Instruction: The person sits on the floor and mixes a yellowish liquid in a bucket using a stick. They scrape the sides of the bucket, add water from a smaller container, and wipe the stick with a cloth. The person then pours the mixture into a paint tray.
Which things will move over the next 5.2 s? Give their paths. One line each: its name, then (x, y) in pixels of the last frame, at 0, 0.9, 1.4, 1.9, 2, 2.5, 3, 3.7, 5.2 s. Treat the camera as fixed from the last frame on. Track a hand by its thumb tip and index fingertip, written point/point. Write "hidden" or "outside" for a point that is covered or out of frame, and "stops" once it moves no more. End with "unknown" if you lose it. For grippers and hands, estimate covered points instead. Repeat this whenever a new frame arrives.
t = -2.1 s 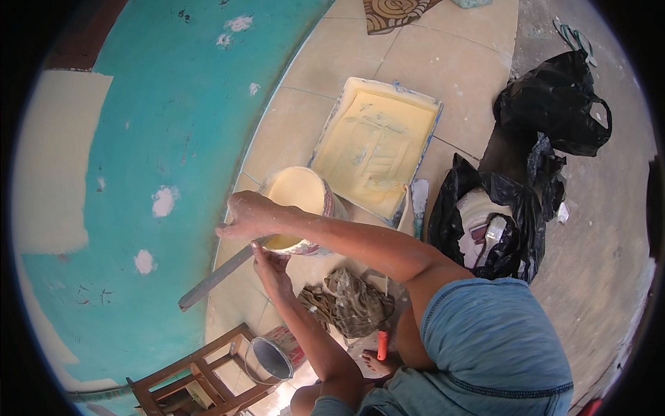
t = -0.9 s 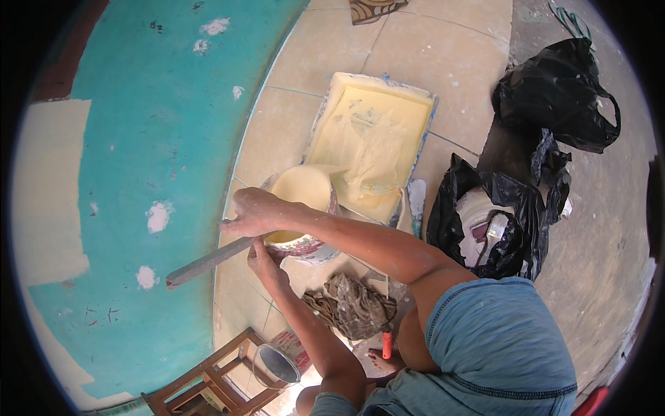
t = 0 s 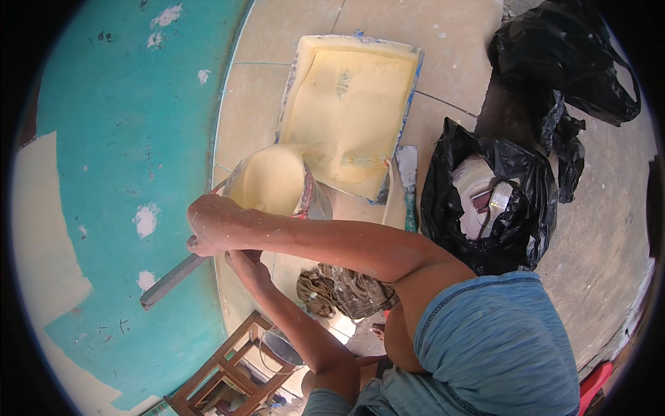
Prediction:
left hand: (223, 238)/(232, 226) (224, 235)/(236, 225) (222, 234)/(238, 226) (222, 233)/(239, 226) (221, 233)/(238, 226) (224, 238)/(239, 234) (228, 244)/(244, 234) (228, 237)/(242, 235) (228, 230)/(236, 227)
right hand: (199, 244)/(215, 234) (201, 242)/(218, 234) (199, 241)/(218, 231) (199, 238)/(221, 228) (199, 238)/(222, 228) (199, 242)/(224, 242) (204, 242)/(228, 243) (203, 239)/(227, 239) (201, 236)/(230, 227)

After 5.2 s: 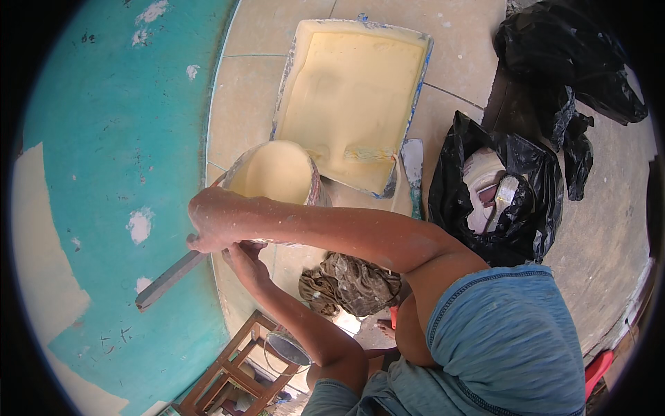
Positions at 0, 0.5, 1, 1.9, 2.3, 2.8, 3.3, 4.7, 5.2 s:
bucket of yellow paint: (275, 187) (275, 187) (276, 189) (277, 195) stops
left hand: (226, 235)/(234, 231) (226, 234)/(234, 231) (226, 240)/(237, 232) (229, 249)/(236, 236) (226, 250)/(238, 236) (225, 250)/(235, 236) (226, 249)/(236, 238) (228, 255)/(236, 234) (229, 256)/(232, 235)
right hand: (198, 245)/(228, 234) (196, 242)/(225, 232) (198, 244)/(230, 238) (196, 250)/(230, 245) (196, 251)/(229, 245) (196, 250)/(228, 246) (196, 249)/(229, 246) (189, 254)/(212, 246) (186, 254)/(212, 248)

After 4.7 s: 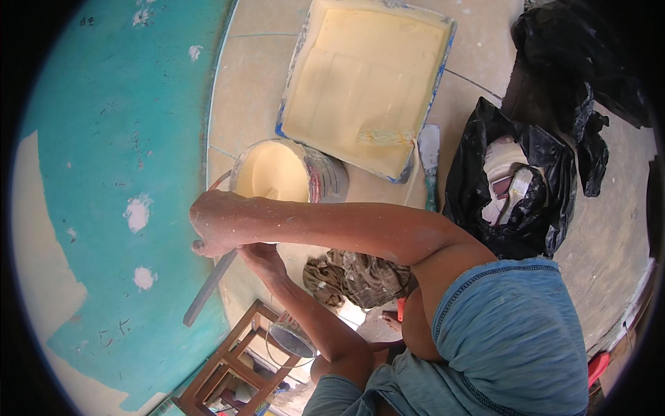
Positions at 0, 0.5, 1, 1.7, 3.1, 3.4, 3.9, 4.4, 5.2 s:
bucket of yellow paint: (286, 185) (285, 183) (286, 178) (282, 194) (273, 215) (266, 227) (261, 244) (266, 248) (266, 248)
left hand: (231, 244)/(239, 222) (232, 244)/(235, 222) (231, 242)/(241, 220) (232, 240)/(242, 218) (245, 252)/(252, 228) (247, 254)/(264, 229) (273, 250)/(270, 238) (320, 267)/(319, 256) (422, 255)/(415, 250)
right hand: (189, 243)/(214, 234) (186, 244)/(214, 237) (200, 225)/(219, 209) (302, 134)/(290, 128) (243, 109)/(251, 99) (237, 125)/(240, 106) (439, 288)/(439, 282) (432, 273)/(426, 270) (438, 272)/(426, 263)

